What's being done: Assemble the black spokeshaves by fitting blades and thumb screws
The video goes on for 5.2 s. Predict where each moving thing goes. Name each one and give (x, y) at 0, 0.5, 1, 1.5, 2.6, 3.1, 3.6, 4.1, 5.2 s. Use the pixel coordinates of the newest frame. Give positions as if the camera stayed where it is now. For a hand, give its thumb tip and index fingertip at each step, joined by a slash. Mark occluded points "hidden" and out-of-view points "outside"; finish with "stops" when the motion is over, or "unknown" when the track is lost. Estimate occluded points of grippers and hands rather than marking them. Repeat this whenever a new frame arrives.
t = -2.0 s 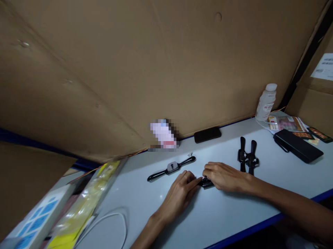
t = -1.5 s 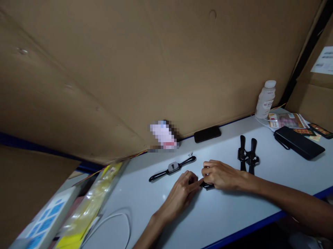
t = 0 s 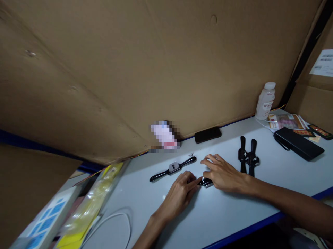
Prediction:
black spokeshave: (207, 182) (207, 181) (208, 181) (207, 180) (190, 164) stops
black spokeshave: (242, 155) (242, 155) (242, 155) (242, 155) (229, 170) (211, 180) (206, 184) (206, 183) (205, 187)
left hand: (198, 185)/(205, 180) (199, 185)/(205, 179) (198, 185)/(205, 179) (198, 185)/(205, 179) (194, 182)/(200, 175) (191, 185)/(202, 171) (201, 188)/(204, 183) (200, 187)/(205, 183) (198, 188)/(205, 182)
right hand: (209, 174)/(206, 179) (210, 173)/(208, 177) (209, 172)/(208, 176) (210, 174)/(207, 177) (231, 151)/(226, 147) (212, 188)/(212, 175) (208, 175)/(210, 174) (211, 175)/(206, 182) (212, 179)/(209, 188)

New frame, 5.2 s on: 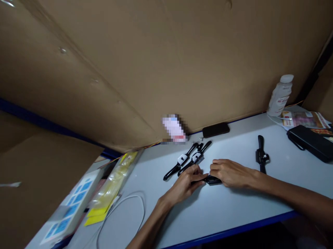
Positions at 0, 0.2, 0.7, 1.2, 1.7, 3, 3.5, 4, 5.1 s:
black spokeshave: (212, 180) (208, 182) (212, 177) (212, 178) (212, 177) (213, 178) (200, 162) stops
black spokeshave: (262, 156) (262, 156) (262, 156) (262, 156) (262, 156) (262, 156) (264, 157) (256, 173) (217, 180)
silver spokeshave blade: hidden hidden hidden hidden hidden hidden (213, 180) (210, 175) (208, 168)
left hand: (205, 181)/(212, 176) (205, 182)/(210, 183) (204, 181)/(210, 176) (204, 181)/(210, 176) (204, 181)/(210, 177) (204, 181)/(210, 175) (194, 168)/(198, 160) (210, 185)/(218, 175) (209, 184)/(215, 181)
right hand: (219, 173)/(215, 181) (215, 179)/(213, 188) (218, 170)/(213, 177) (215, 171)/(213, 175) (213, 172)/(212, 175) (215, 172)/(215, 176) (253, 135)/(252, 136) (245, 158)/(237, 160) (223, 175)/(217, 177)

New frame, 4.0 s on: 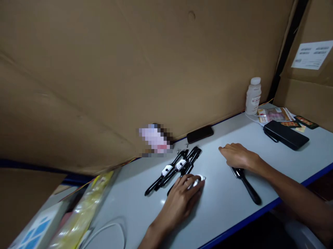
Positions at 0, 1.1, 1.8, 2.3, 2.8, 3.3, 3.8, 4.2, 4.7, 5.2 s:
black spokeshave: (238, 171) (204, 185) (205, 184) (204, 186) (204, 186) (203, 186) (204, 185) (203, 186) (204, 183) (202, 179)
silver spokeshave blade: (198, 181) (194, 174) stops
left hand: (198, 191)/(206, 179) (197, 191)/(203, 186) (196, 191)/(203, 184) (196, 191)/(203, 185) (196, 191)/(203, 185) (196, 191)/(203, 185) (196, 191)/(203, 183) (196, 191)/(202, 186) (196, 191)/(204, 183) (192, 186)/(195, 190)
right hand: (230, 158)/(223, 160) (210, 178)/(205, 181) (210, 171)/(208, 178) (207, 178)/(206, 182) (205, 179)/(206, 183) (205, 179)/(206, 183) (206, 177)/(207, 179) (207, 180)/(205, 186) (205, 174)/(204, 179) (209, 166)/(206, 169)

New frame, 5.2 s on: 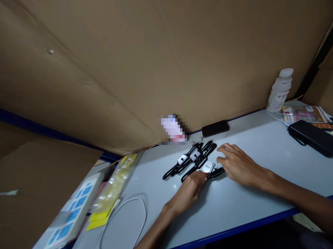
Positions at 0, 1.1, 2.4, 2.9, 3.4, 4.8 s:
black spokeshave: (216, 173) (228, 185) (223, 179) stops
silver spokeshave blade: hidden hidden (227, 166) (220, 169) (222, 177) (221, 178)
black cap plate: hidden (212, 164) (214, 157) (214, 157) (214, 157) (233, 154)
left hand: (206, 178)/(209, 183) (215, 189)/(216, 189) (210, 183)/(212, 181) stops
right hand: (225, 162)/(221, 164) (221, 166)/(214, 166) (232, 168)/(229, 163) (223, 165)/(222, 169) (224, 171)/(221, 176) (227, 156)/(228, 160)

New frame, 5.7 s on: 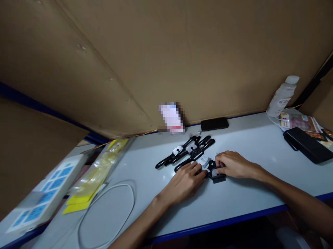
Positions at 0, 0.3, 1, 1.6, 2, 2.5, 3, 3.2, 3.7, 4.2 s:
black cap plate: (212, 166) (213, 163) (218, 169) (216, 173) stops
silver thumb screw: (214, 154) (214, 154) (214, 154) (214, 154) (214, 154) (213, 152) (222, 151) (219, 165) hidden hidden
left hand: (205, 177)/(206, 175) (204, 176)/(206, 175) (205, 177)/(206, 175) (204, 177)/(209, 172) (205, 176)/(210, 170) (211, 175)/(212, 168) (212, 180)/(212, 171) (208, 178)/(211, 173) stops
right hand: (218, 170)/(219, 169) (216, 160)/(217, 160) (221, 166)/(223, 169) (221, 179)/(215, 167) (223, 176)/(215, 170) (213, 153)/(213, 152) (223, 153)/(219, 155) (220, 164)/(218, 168) (217, 165)/(217, 173) (219, 167)/(216, 175)

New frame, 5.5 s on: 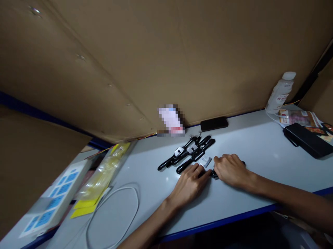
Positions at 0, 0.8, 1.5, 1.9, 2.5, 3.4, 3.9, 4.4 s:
left hand: (207, 175)/(211, 172) (207, 174)/(211, 172) (206, 173)/(211, 171) (206, 173)/(210, 171) (205, 173)/(210, 171) (208, 175)/(213, 165) stops
right hand: (217, 164)/(216, 164) (216, 163)/(217, 164) (215, 169)/(215, 172) (215, 165)/(219, 168) (212, 166)/(220, 173) (231, 163)/(223, 168) (227, 163)/(215, 164) (217, 169)/(214, 167)

